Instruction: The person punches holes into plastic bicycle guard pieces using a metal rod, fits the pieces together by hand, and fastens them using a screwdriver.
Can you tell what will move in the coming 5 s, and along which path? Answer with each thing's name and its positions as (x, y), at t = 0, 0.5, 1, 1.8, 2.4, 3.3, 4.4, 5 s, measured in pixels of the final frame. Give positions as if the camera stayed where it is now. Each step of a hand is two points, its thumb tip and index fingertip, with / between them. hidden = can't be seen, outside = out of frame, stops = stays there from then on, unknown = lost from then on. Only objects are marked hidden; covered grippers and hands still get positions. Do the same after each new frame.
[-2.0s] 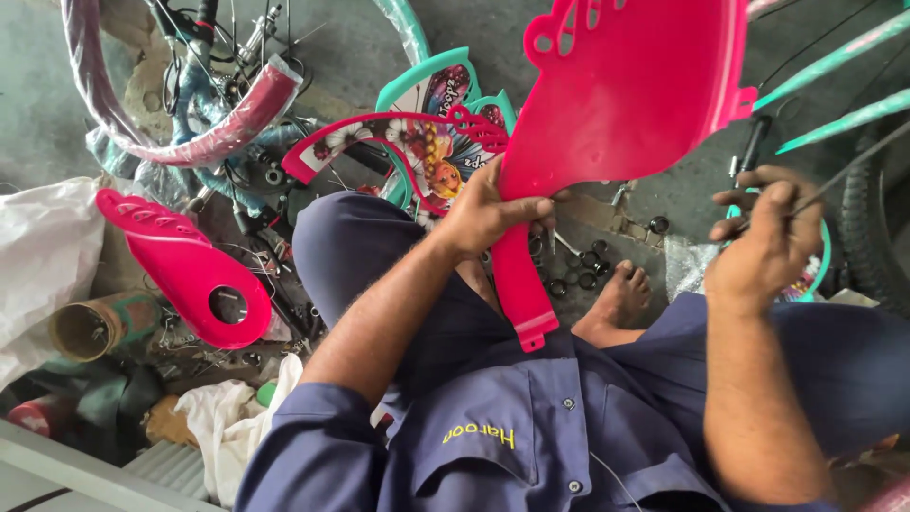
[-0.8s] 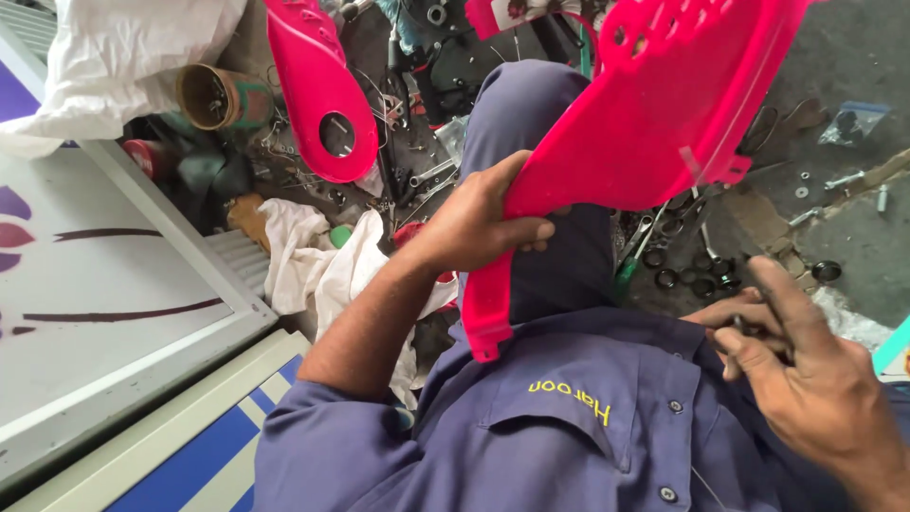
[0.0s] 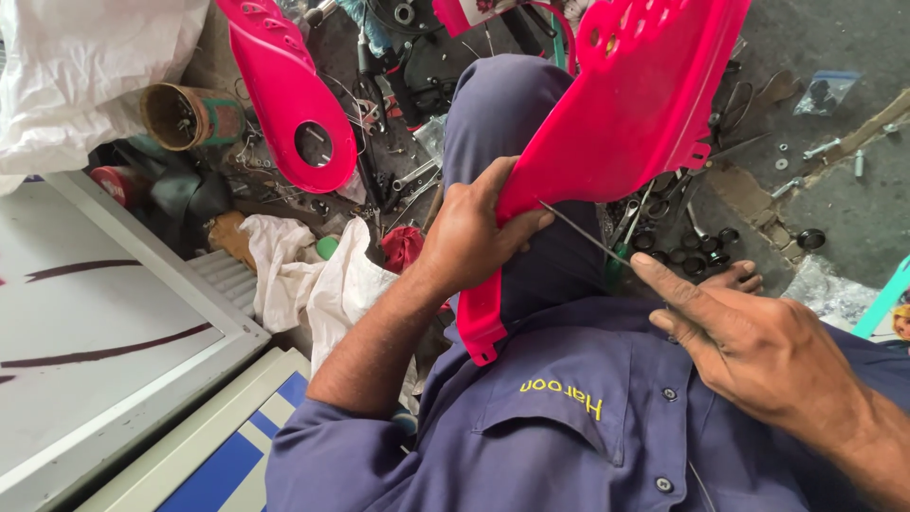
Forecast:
pink plastic chain guard with princess print: (611, 128) (623, 126) (630, 126) (628, 133) (646, 129) (638, 132) (663, 114) (799, 129)
thin metal rod tool: (611, 252) (609, 248) (602, 248) (609, 272) (601, 253) (621, 270) (612, 252) (705, 210)
left hand: (551, 216)/(537, 169) (546, 212)/(532, 186) (547, 207)/(528, 194) (566, 222)/(551, 194) (573, 206)/(554, 183) (570, 211)/(564, 187) (568, 192)/(566, 163) (638, 251)/(668, 164)
right hand: (651, 326)/(637, 249) (653, 317)/(633, 251) (679, 308)/(626, 260) (650, 346)/(637, 265) (635, 325)/(626, 270) (676, 358)/(653, 284) (639, 323)/(636, 254) outside

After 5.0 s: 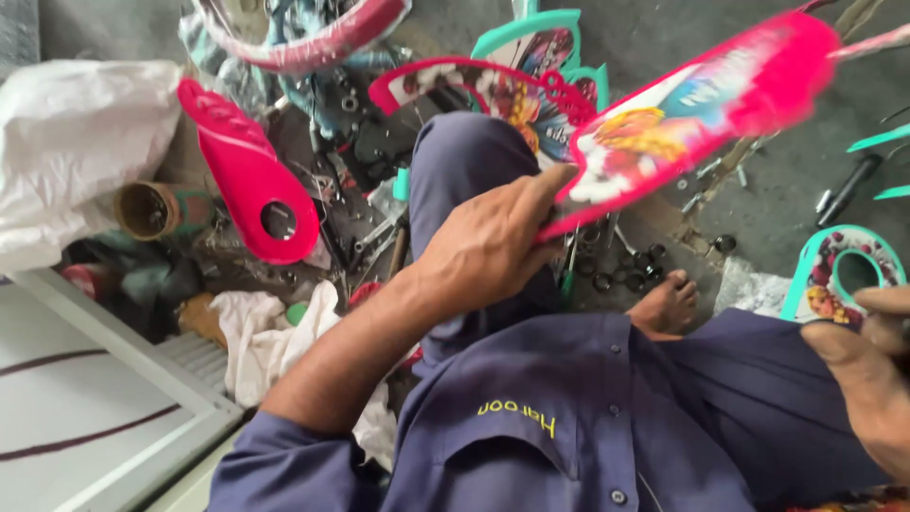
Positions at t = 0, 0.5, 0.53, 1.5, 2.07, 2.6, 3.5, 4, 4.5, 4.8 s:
pink plastic chain guard with princess print: (668, 125) (627, 213) (626, 222) (507, 181) (469, 252) (458, 262) stops
thin metal rod tool: (611, 204) (683, 155) (688, 151) (751, 171) (622, 243) (591, 258) (579, 257) (580, 260) (575, 257) (573, 250)
left hand: (561, 248)/(569, 166) (531, 240)/(593, 239) (537, 239)/(599, 242) (490, 178)/(514, 58) (490, 223)/(507, 167) (493, 223)/(501, 185) (498, 224)/(506, 181) (497, 227)/(504, 183) (494, 225)/(504, 177) (491, 220)/(507, 186)
right hand: (821, 325)/(863, 316) (649, 216)/(672, 155) (642, 215)/(658, 151) (752, 213)/(708, 210) (660, 327)/(653, 251) (630, 321)/(619, 262) (618, 316)/(599, 259) (616, 320)/(597, 261) (609, 319)/(597, 261) (604, 310)/(593, 252)

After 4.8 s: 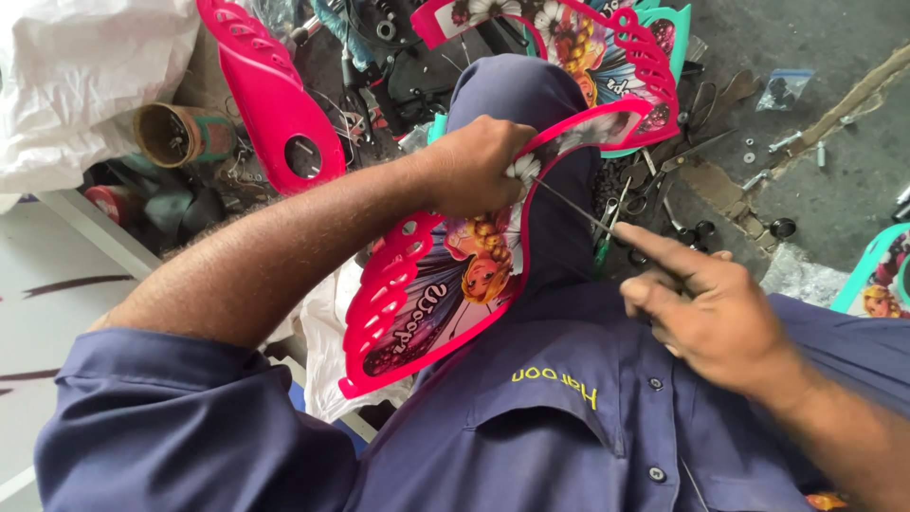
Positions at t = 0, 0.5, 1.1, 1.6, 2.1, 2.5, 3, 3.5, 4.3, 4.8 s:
pink plastic chain guard with princess print: (475, 239) (475, 239) (470, 237) (460, 242) (462, 246) (462, 247) (451, 253) (451, 254) (450, 270) (447, 267)
thin metal rod tool: (600, 225) (576, 230) (592, 250) (599, 219) (595, 218) (594, 224) (584, 233) (577, 236) (575, 222) (563, 220)
left hand: (514, 188)/(533, 153) (509, 186)/(520, 155) (509, 197)/(524, 128) (505, 187)/(533, 118) (508, 190)/(536, 123) (507, 193)/(535, 125) (518, 197)/(519, 144) (514, 202)/(515, 155) (514, 199)/(509, 160) (506, 196)/(505, 150)
right hand: (629, 290)/(621, 228) (624, 284)/(595, 229) (664, 323)/(643, 253) (630, 288)/(620, 217) (627, 285)/(615, 213) (620, 294)/(614, 227) (618, 305)/(609, 236) (607, 308)/(600, 234) (602, 274)/(587, 220) (589, 278)/(576, 217)

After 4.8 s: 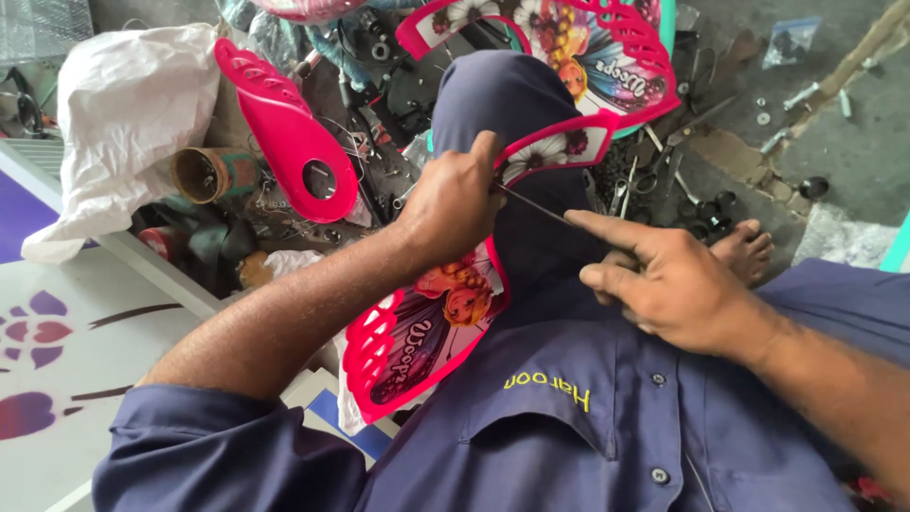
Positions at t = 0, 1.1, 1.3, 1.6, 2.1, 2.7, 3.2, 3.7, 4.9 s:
pink plastic chain guard with princess print: (452, 277) (451, 271) (450, 272) (449, 273) (450, 276) (448, 277) (367, 128) (682, 9) (697, 27)
thin metal rod tool: (557, 216) (582, 226) (580, 227) (574, 228) (559, 217) (573, 225) (723, 133) (724, 132) hidden
left hand: (500, 199)/(492, 154) (522, 192)/(503, 173) (522, 193)/(501, 175) (521, 194)/(502, 175) (517, 187)/(498, 175) (512, 191)/(507, 160) (400, 19)/outside outside outside
right hand: (590, 272)/(570, 211) (625, 298)/(612, 222) (621, 300)/(611, 228) (613, 299)/(600, 224) (626, 287)/(581, 226) (630, 290)/(596, 232) (721, 184)/(742, 144) (734, 155)/(756, 142) (758, 134)/(796, 109)

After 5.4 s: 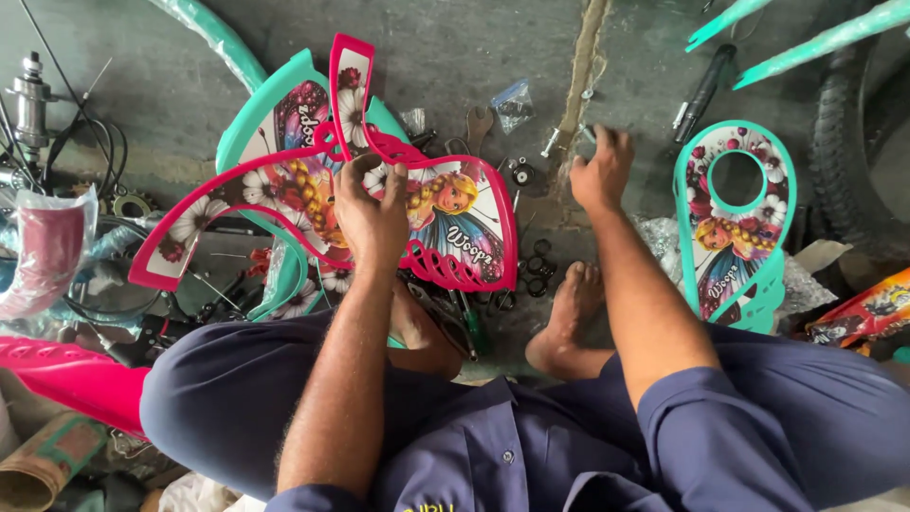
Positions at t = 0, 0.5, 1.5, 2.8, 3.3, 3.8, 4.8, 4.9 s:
small clear zip bag of hardware: (512, 105) (512, 105) (519, 187) (526, 272) (525, 279) (511, 266) (503, 256) (503, 256)
left hand: (399, 167)/(372, 160) (409, 162)/(386, 157) (515, 216)/(497, 169) (511, 286)/(515, 261) (512, 289)/(511, 261) (508, 287)/(498, 278) (476, 270)/(465, 252) (472, 262)/(477, 236)
right hand: (580, 155)/(595, 125) (573, 152)/(583, 145) (534, 207)/(530, 176) (536, 273)/(536, 253) (534, 292)/(539, 258) (519, 281)/(537, 270) (510, 274)/(511, 254) (510, 277)/(509, 255)

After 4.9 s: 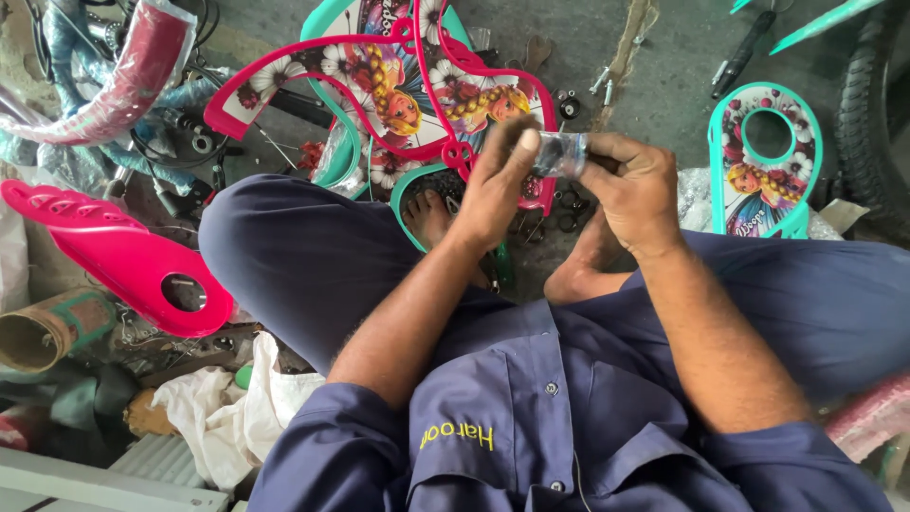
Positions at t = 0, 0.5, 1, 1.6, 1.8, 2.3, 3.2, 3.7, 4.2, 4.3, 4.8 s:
small clear zip bag of hardware: (557, 154) (558, 145) (560, 143) (544, 136) (550, 135) (568, 143) (570, 147) (566, 151) (517, 153) hidden hidden
left hand: (535, 140)/(540, 123) (540, 139)/(562, 131) (528, 134)/(555, 127) (499, 119)/(539, 114) (503, 116)/(551, 120) (539, 130)/(558, 124) (549, 164)/(555, 135) (553, 156)/(547, 148) (504, 129)/(505, 128) (503, 125)/(510, 128) (527, 139)/(522, 132)
right hand: (568, 163)/(571, 142) (584, 150)/(592, 135) (622, 140)/(632, 125) (566, 220)/(575, 212) (559, 196)/(568, 189) (604, 119)/(581, 113) (604, 124)/(567, 129) (593, 128)/(562, 132) (550, 182)/(553, 179) (570, 184)/(573, 180) outside

